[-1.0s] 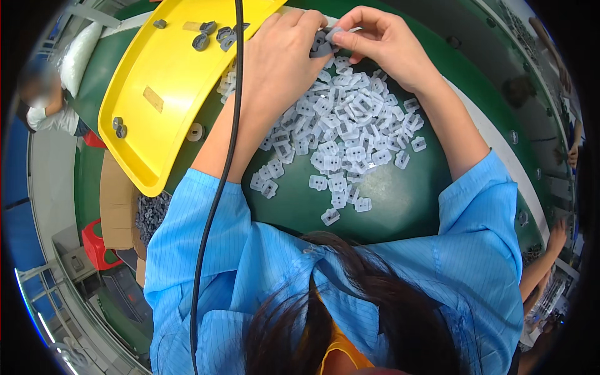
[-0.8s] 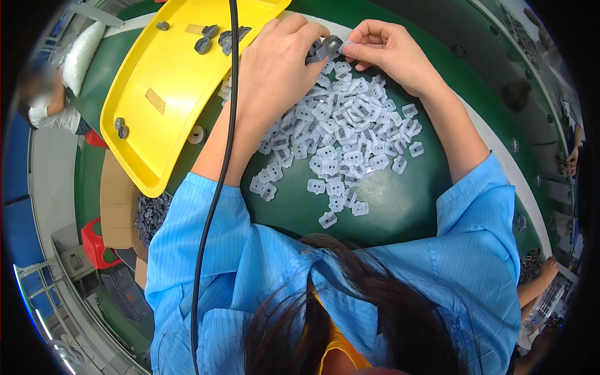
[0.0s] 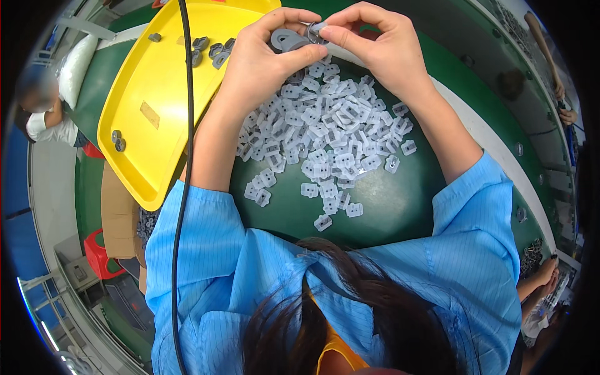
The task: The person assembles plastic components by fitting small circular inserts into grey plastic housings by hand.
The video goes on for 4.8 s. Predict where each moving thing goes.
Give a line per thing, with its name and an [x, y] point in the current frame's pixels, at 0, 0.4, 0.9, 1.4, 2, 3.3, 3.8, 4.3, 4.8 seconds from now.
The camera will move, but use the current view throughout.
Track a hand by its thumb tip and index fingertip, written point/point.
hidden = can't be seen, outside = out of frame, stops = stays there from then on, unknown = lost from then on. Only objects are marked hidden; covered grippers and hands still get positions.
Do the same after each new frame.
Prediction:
grey plastic housing: [317, 34] [342, 50] [328, 49] [346, 27] [446, 56] stops
grey plastic housing: [287, 39] [303, 51] [294, 45] [315, 77] [306, 46] [319, 46] [313, 44] [307, 44] [313, 43]
spare grey plastic housings: hidden hidden hidden [274, 45] [277, 48] [308, 53] [303, 52] [297, 55] [305, 53]
translucent plastic insert: [318, 27] [329, 45] [331, 46] [345, 29] hidden hidden hidden hidden hidden
left hand: [323, 53]/[317, 22] [331, 63]/[322, 34] [333, 68]/[318, 46] [302, 50]/[311, 35] [312, 55]/[309, 47] [335, 58]/[316, 33] [326, 53]/[312, 28] [321, 57]/[307, 35] [325, 52]/[316, 31]
right hand: [328, 32]/[328, 27] [331, 48]/[332, 40] [336, 55]/[332, 50] [354, 30]/[348, 30] [358, 24]/[360, 14] [326, 43]/[326, 43] [333, 53]/[328, 39] [345, 59]/[340, 45] [326, 49]/[327, 41]

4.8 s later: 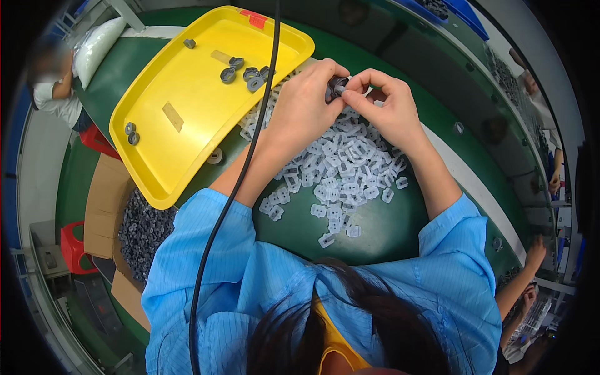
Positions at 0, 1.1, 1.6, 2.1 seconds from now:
grey plastic housing: [337, 87] [345, 91] [349, 100] [354, 108]
spare grey plastic housings: [328, 95] [328, 94] [339, 108] [338, 110]
left hand: [345, 97]/[341, 77] [353, 100]/[349, 77] [357, 111]/[357, 88] [360, 122]/[361, 100]
right hand: [347, 94]/[348, 87] [353, 89]/[352, 86] [354, 95]/[345, 90] [355, 109]/[352, 105]

